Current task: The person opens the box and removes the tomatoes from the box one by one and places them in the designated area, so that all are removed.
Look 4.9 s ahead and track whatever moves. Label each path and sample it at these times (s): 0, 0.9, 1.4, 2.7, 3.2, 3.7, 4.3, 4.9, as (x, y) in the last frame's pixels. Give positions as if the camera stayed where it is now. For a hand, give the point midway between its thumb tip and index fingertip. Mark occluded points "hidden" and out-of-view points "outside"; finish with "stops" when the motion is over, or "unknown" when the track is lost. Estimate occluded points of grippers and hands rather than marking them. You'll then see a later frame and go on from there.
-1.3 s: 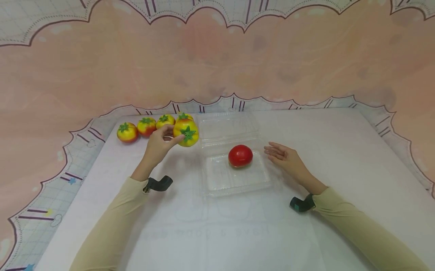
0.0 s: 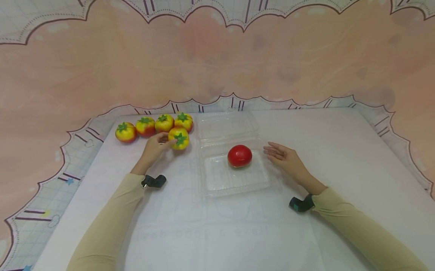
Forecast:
left hand: (170, 137) (172, 139) (172, 138) (172, 137) (172, 137) (171, 136) (169, 132) (182, 136)

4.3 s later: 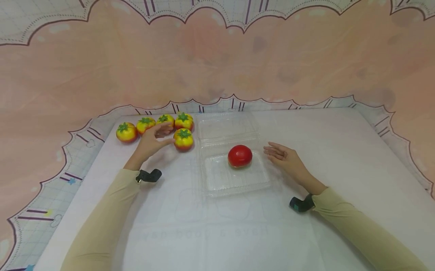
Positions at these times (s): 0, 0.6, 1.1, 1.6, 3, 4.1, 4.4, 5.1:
yellow-red tomato: (240, 156) (240, 156) (240, 156) (240, 156) (240, 157) (246, 162) (247, 163) (251, 167)
left hand: (169, 132) (183, 136) (203, 139) (220, 141) (233, 151) (237, 158) (238, 161) (241, 162)

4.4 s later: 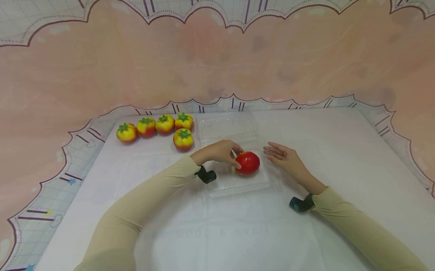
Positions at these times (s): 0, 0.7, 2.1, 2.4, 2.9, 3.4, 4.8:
yellow-red tomato: (247, 163) (251, 167) (258, 172) stops
left hand: (238, 160) (241, 162) (247, 165) (245, 167) (245, 174) (247, 170) (249, 169)

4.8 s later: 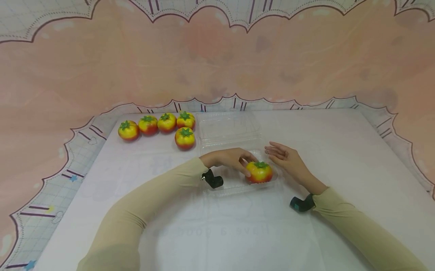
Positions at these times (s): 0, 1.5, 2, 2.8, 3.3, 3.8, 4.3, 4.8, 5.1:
yellow-red tomato: (259, 172) (260, 171) (261, 171) (260, 171) (261, 169) (258, 162) (251, 160) (239, 156) (227, 153)
left hand: (250, 169) (250, 169) (251, 169) (252, 168) (252, 167) (249, 160) (243, 157) (230, 153) (219, 150)

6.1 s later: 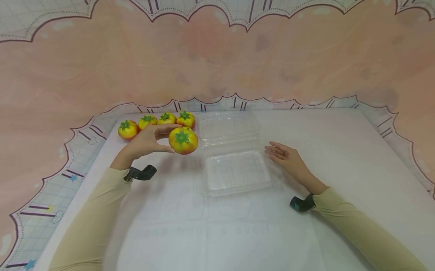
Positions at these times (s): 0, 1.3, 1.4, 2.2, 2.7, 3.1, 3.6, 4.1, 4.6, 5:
yellow-red tomato: (184, 141) (161, 145) (161, 146) (164, 146) (164, 144) (164, 143) stops
left hand: (174, 139) (153, 144) (153, 144) (155, 144) (155, 143) (154, 142) (154, 138) (153, 138) (152, 137) (149, 133)

